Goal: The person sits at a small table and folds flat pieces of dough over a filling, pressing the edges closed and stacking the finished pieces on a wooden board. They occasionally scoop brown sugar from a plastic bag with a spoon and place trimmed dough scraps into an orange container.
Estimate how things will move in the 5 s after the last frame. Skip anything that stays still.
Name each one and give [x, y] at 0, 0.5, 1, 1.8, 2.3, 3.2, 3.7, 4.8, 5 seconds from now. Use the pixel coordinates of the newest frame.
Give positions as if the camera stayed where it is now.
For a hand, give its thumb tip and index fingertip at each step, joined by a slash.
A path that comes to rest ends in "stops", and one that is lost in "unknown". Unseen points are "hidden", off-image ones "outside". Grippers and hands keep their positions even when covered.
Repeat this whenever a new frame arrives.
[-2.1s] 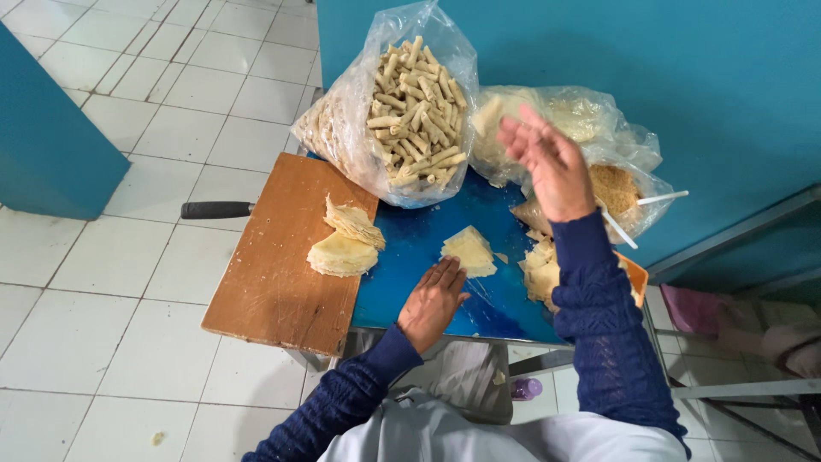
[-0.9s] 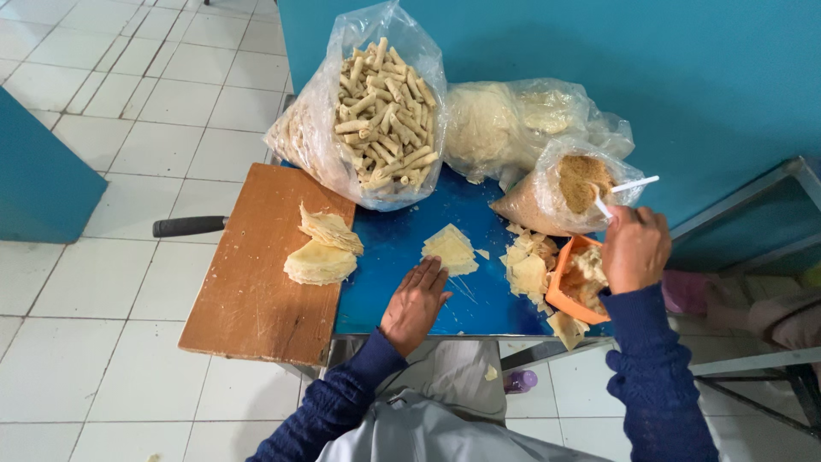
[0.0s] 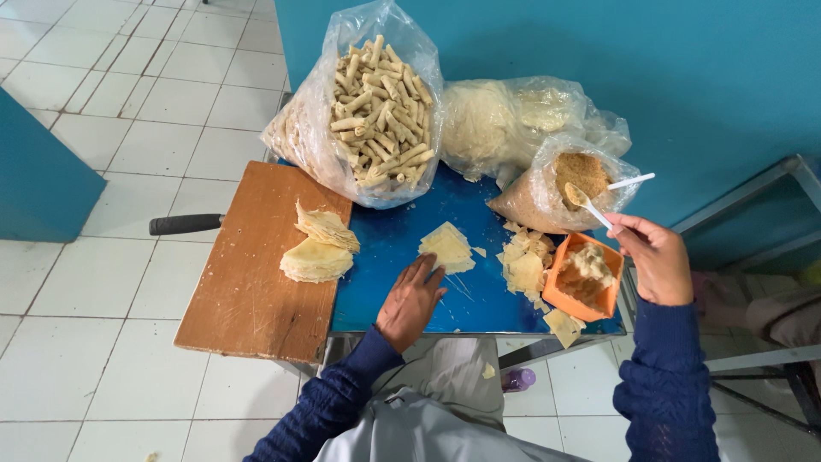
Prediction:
white plastic spoon: [591, 209] [468, 255] [463, 259] [576, 199] stops
left hand: [446, 289]/[442, 266] [430, 265]/[417, 254] [428, 258]/[422, 254] [443, 261]/[437, 248] [442, 277]/[440, 252] [448, 278]/[447, 252] [443, 246]/[446, 241] [444, 245]/[439, 245] [439, 246]/[438, 237]
right hand: [615, 229]/[608, 216] [488, 264]/[479, 256] [494, 274]/[481, 260] [556, 208]/[561, 203] [472, 263]/[478, 257] [466, 269]/[456, 258] [458, 250]/[457, 244] [450, 254]/[453, 243] [451, 250]/[450, 244]

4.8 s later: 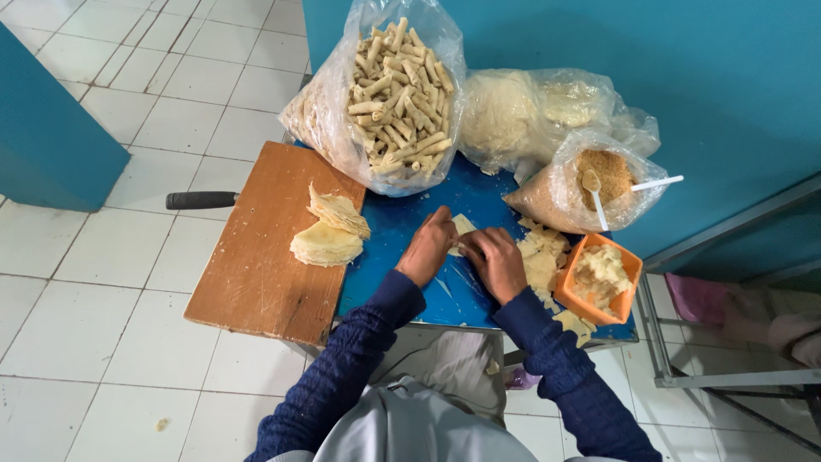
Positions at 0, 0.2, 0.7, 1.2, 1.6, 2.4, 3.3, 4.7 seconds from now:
white plastic spoon: [595, 200] [595, 200] [595, 200] [595, 200] [602, 202] [615, 206] [577, 226] [611, 198]
thin dough wrapper: [459, 232] [459, 231] [462, 225] [470, 215] hidden hidden hidden hidden
thin dough wrapper: hidden hidden hidden [462, 237] [462, 237] [493, 248] [451, 268] [454, 267]
left hand: [456, 238]/[451, 238] [451, 239]/[450, 230] [438, 262]/[447, 244] [436, 263]/[447, 245] [447, 241]/[438, 226] [481, 240]/[473, 233] [433, 281]/[429, 250] [438, 289]/[442, 264]
right hand: [462, 247]/[465, 237] [463, 243]/[463, 238] [480, 232]/[465, 208] [469, 213]/[466, 186] [536, 120]/[535, 90] [632, 222]/[629, 211] [599, 249]/[592, 232] [634, 215]/[628, 207]

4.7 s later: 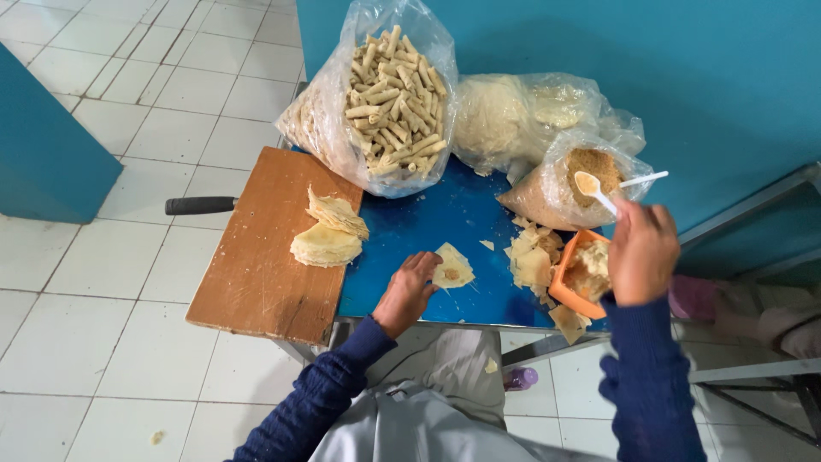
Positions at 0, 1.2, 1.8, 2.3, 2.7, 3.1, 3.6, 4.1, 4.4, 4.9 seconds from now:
white plastic spoon: [600, 195] [587, 206] stops
thin dough wrapper: [450, 267] [449, 265] [448, 262] [448, 261] [447, 261] [447, 262] [448, 257] [445, 249] [441, 250] [469, 231]
left hand: [435, 289]/[439, 264] [443, 292]/[441, 266] [438, 267]/[439, 262] [442, 275]/[440, 267] [442, 265]/[439, 262] [443, 269]/[441, 260] [431, 273]/[440, 261] [435, 289]/[437, 281] [440, 296]/[445, 275] [442, 296]/[450, 277]
right hand: [623, 211]/[617, 204] [461, 284]/[455, 272] [458, 265]/[458, 258] [451, 274]/[455, 266] [454, 265]/[454, 261] [451, 268]/[454, 263] [464, 277]/[455, 259] [469, 256]/[451, 230] [451, 255]/[446, 245] [469, 224]/[462, 218]

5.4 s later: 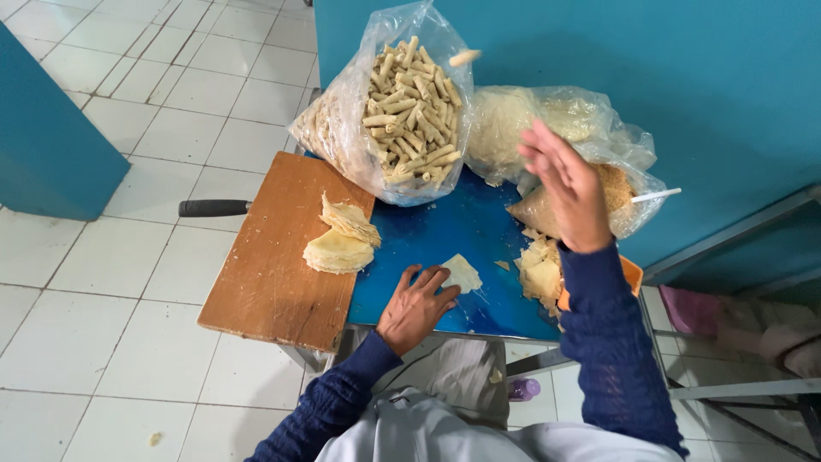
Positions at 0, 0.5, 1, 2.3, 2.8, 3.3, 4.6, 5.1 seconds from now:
white plastic spoon: [596, 219] [595, 219] [597, 223] [475, 276] [473, 275] [600, 218] stops
left hand: [453, 306]/[457, 291] [451, 297]/[456, 280] [439, 284]/[434, 272] [437, 279]/[451, 270] [439, 280]/[439, 265] [450, 285]/[446, 270] [453, 299]/[452, 275] [455, 302]/[453, 279]
right hand: [541, 159]/[538, 124] [598, 231]/[604, 220] [613, 234]/[609, 225] [498, 278]/[492, 272] [499, 277]/[493, 272] [623, 240]/[624, 229] [473, 295]/[473, 275] [471, 286]/[464, 278]

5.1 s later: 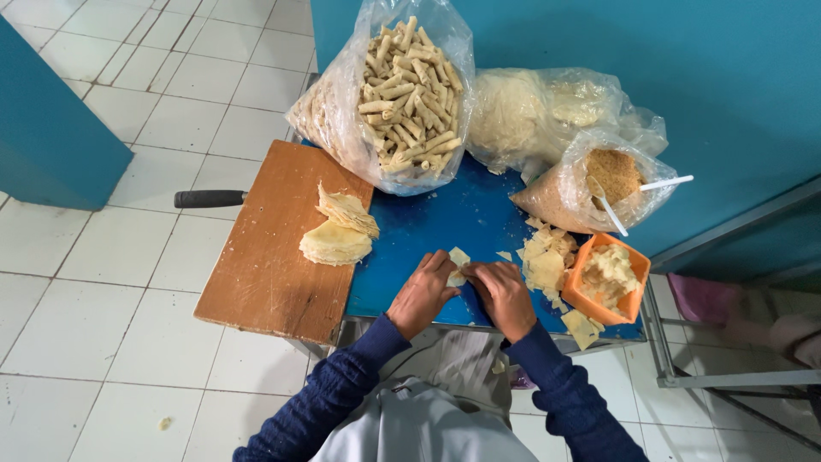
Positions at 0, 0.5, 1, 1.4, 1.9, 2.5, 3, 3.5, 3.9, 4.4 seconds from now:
thin dough wrapper: [458, 267] [458, 263] [459, 261] [457, 261] [455, 260] [454, 246] hidden hidden hidden hidden
left hand: [456, 293]/[454, 270] [449, 261]/[452, 256] [451, 268]/[451, 264] [450, 260]/[447, 258] [450, 264]/[449, 257] [438, 273]/[439, 255] [439, 283]/[439, 265] [443, 284]/[442, 267] [440, 284]/[441, 268] [435, 298]/[441, 284]
right hand: [473, 276]/[466, 269] [468, 263]/[464, 257] [462, 274]/[464, 267] [463, 267]/[462, 257] [476, 267]/[470, 253] [466, 253]/[456, 232] [480, 95]/[474, 77] [435, 66]/[434, 53] [448, 71]/[451, 71] [436, 92]/[428, 81]

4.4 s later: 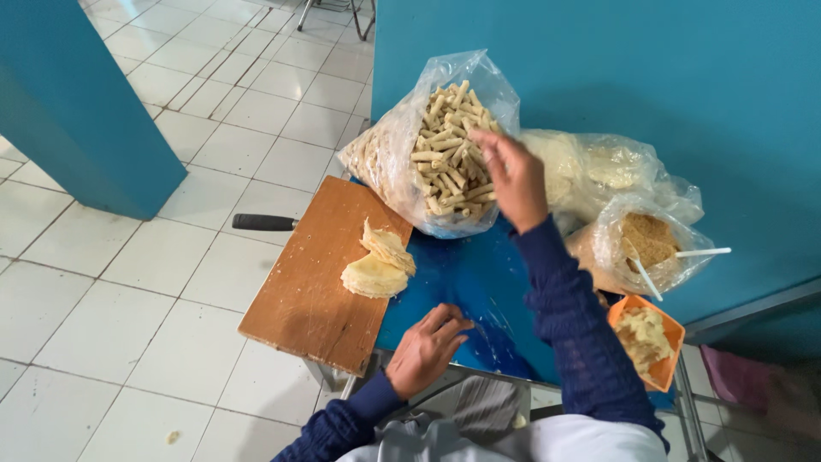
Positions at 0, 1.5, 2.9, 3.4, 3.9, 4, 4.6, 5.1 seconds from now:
ragged stack of dough wrappers: [387, 248] [442, 292] [425, 274] [448, 299] stops
thin dough wrapper: hidden hidden hidden hidden hidden hidden [480, 291] [492, 265]
left hand: [462, 341]/[468, 328] [433, 297]/[445, 289] [371, 281]/[346, 259] [428, 311]/[416, 296] [448, 311]/[445, 309] [445, 308]/[442, 304] [450, 304]/[446, 297] [438, 297]/[441, 291]
right hand: [480, 146]/[473, 136] [466, 303]/[474, 281] [424, 276]/[435, 234] [463, 299]/[466, 265] [466, 311]/[476, 290] [465, 313]/[477, 292] [490, 300]/[485, 300] [500, 277]/[498, 272]

